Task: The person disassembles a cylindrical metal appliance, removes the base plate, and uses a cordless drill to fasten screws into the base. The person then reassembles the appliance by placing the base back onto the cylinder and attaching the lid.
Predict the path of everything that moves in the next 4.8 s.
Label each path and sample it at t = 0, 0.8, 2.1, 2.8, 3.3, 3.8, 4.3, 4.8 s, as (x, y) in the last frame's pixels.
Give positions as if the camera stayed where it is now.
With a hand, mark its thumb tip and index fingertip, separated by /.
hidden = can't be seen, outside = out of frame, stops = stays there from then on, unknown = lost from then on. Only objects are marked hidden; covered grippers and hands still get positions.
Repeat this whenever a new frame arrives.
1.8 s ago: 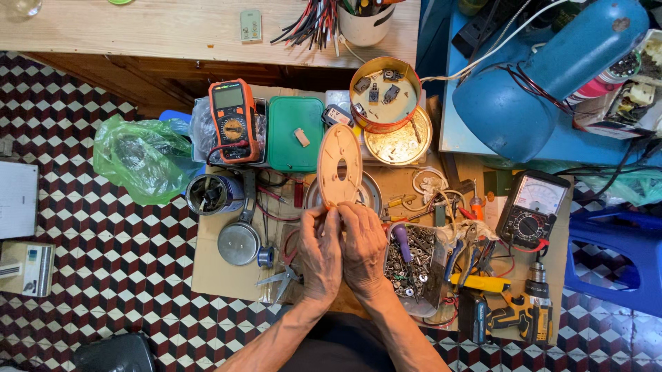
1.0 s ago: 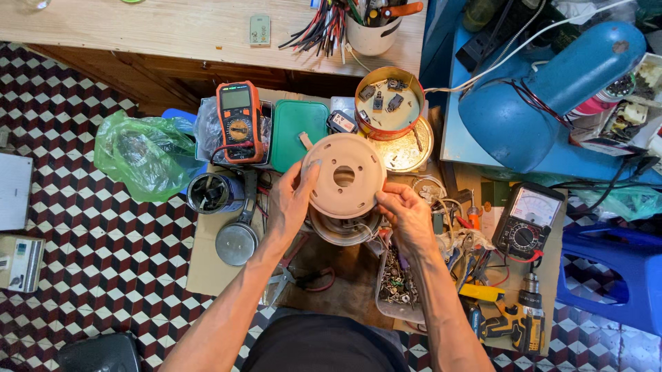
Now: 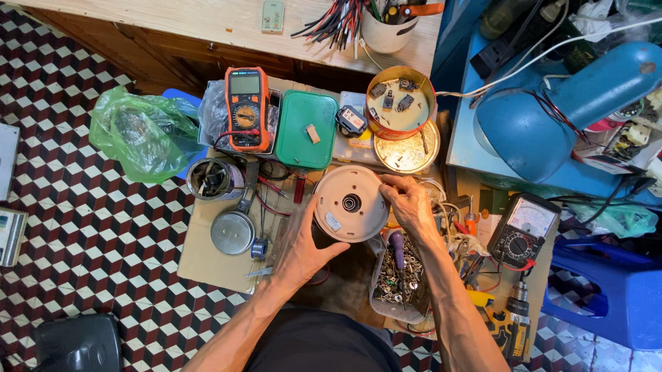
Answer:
round beige base plate: (351, 204) (348, 204) (334, 183) (321, 190) stops
cylindrical kettle body: hidden hidden (361, 210) (366, 196) stops
left hand: (344, 246)/(315, 194) (341, 246)/(308, 184) (330, 223)/(303, 157) (331, 225)/(310, 159) (334, 228)/(315, 161) stops
right hand: (383, 187)/(385, 178) (378, 191)/(379, 179) (363, 157)/(361, 156) (357, 221)/(369, 196) (356, 232)/(366, 205) (358, 232)/(369, 207) (356, 230)/(366, 205) (356, 236)/(364, 205)

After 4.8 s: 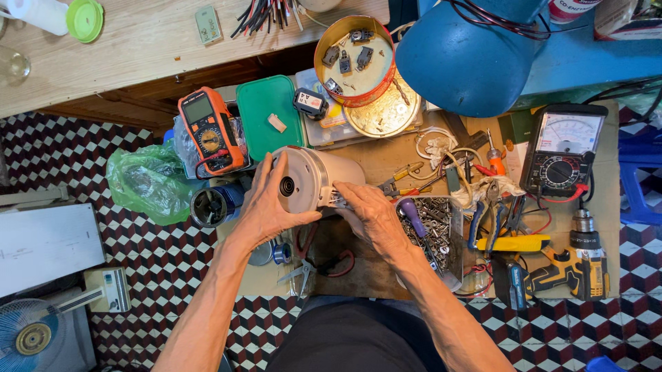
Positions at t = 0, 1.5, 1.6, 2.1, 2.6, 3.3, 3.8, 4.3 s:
round beige base plate: (295, 183) (327, 191) (328, 191) (330, 191) (321, 189) (318, 179) (328, 170) (340, 168)
cylindrical kettle body: (334, 179) (356, 184) (357, 184) (361, 184) hidden hidden hidden hidden
left hand: (317, 221)/(280, 152) (353, 229)/(311, 160) (353, 226)/(313, 159) (357, 224)/(313, 163) (327, 229)/(277, 163) (313, 224)/(278, 151) (327, 215)/(285, 139) (342, 212)/(297, 137)
right hand: (345, 217)/(337, 183) (366, 215)/(368, 186) (360, 215)/(368, 186) (353, 212)/(366, 184) (348, 204)/(361, 177) (348, 192)/(361, 167) (356, 185)/(371, 159) (371, 182)/(383, 159)

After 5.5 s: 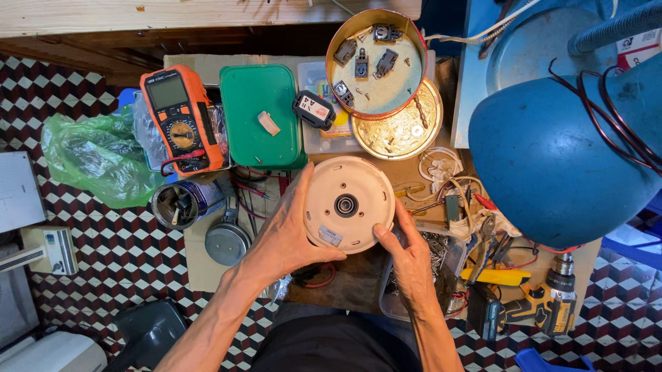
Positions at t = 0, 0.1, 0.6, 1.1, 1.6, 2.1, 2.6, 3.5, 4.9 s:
round beige base plate: (348, 205) (348, 204) (351, 202) (355, 202) (353, 202) (353, 203) (340, 206) (316, 215) (319, 197)
left hand: (341, 259)/(306, 163) (341, 260)/(307, 163) (347, 256)/(310, 162) (349, 256)/(314, 161) (347, 255)/(316, 158) (346, 258)/(314, 160) (331, 259)/(300, 167) (325, 261)/(272, 182) (263, 311)/(254, 295)
right hand: (377, 229)/(392, 199) (378, 228)/(393, 199) (382, 225)/(397, 197) (386, 225)/(398, 197) (384, 226)/(398, 197) (384, 227)/(396, 197) (369, 231)/(385, 199) (339, 236)/(358, 204) (341, 225)/(357, 197)

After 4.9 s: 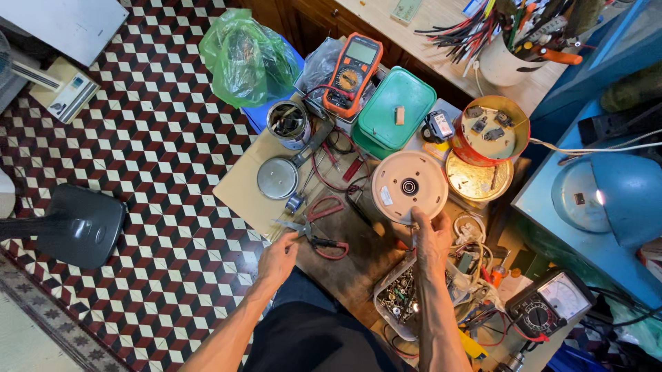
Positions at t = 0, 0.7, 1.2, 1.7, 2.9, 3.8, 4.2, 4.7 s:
round beige base plate: (410, 187) (407, 189) (403, 201) (394, 190) (406, 198) (400, 194) stops
round red and gold tin of small parts: (492, 130) (492, 130) (490, 133) (478, 165) stops
left hand: (303, 239)/(300, 225) (390, 161)/(385, 160) (479, 153)/(481, 155) (466, 192)/(469, 191) (471, 168)/(469, 167) (413, 198)/(422, 192) (408, 212)/(429, 195) (405, 213)/(423, 190)
right hand: (417, 212)/(429, 206) (414, 215)/(425, 210) (411, 217)/(426, 214) (411, 218)/(427, 216) (415, 218)/(430, 214) (407, 218)/(421, 215) stops

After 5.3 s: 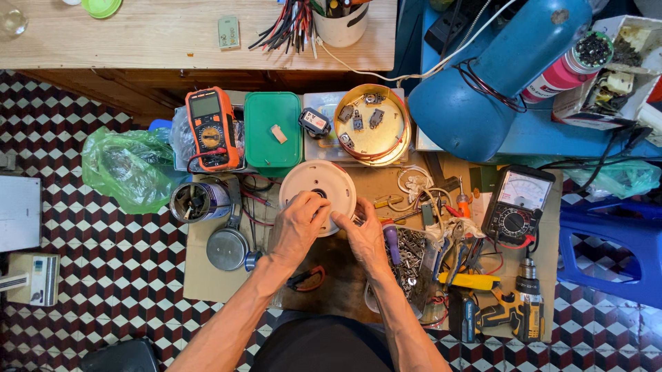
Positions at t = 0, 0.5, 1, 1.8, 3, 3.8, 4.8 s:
cylindrical kettle body: hidden hidden hidden (353, 225) (345, 228) (330, 229) (332, 228)
yellow and black cordless drill: (516, 308) (516, 308) (516, 308) (516, 308) (555, 329) (435, 226) (429, 218)
left hand: (326, 210)/(326, 203) (325, 211)/(324, 205) (321, 228)/(301, 184) (335, 242)/(299, 173) (339, 233)/(307, 167) (330, 231)/(309, 191) (331, 228)/(314, 194)
right hand: (335, 216)/(352, 199) (336, 215)/(354, 199) (336, 215)/(351, 198) (512, 310)/(514, 309) (515, 332)/(520, 317) (384, 274)/(399, 267) (382, 262)/(399, 263)

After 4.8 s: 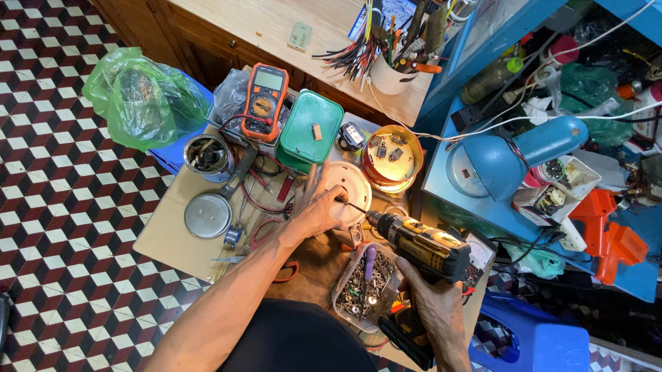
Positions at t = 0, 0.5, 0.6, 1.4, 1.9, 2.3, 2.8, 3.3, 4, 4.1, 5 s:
yellow and black cordless drill: (424, 249) (409, 234) (408, 226) (403, 199) (395, 199) (395, 199) (391, 201) (396, 219) (435, 261) (434, 256) (438, 264)
left hand: (347, 230)/(346, 198) (345, 232)/(346, 200) (351, 228)/(346, 199) (352, 231)/(343, 180) (353, 233)/(343, 175) (357, 227)/(345, 176) (353, 229)/(343, 175) (349, 225)/(339, 176) (384, 154)/(393, 152) (389, 160)/(393, 161) (390, 159)/(384, 157)
right hand: (400, 263)/(406, 271) (391, 258)/(399, 240) (393, 251)/(398, 231) (387, 231)/(377, 201) (380, 231)/(365, 197) (380, 233)/(365, 197) (377, 231)/(369, 200) (387, 245)/(400, 227) (410, 263)/(408, 261) (410, 258)/(406, 259) (411, 264)/(411, 262)

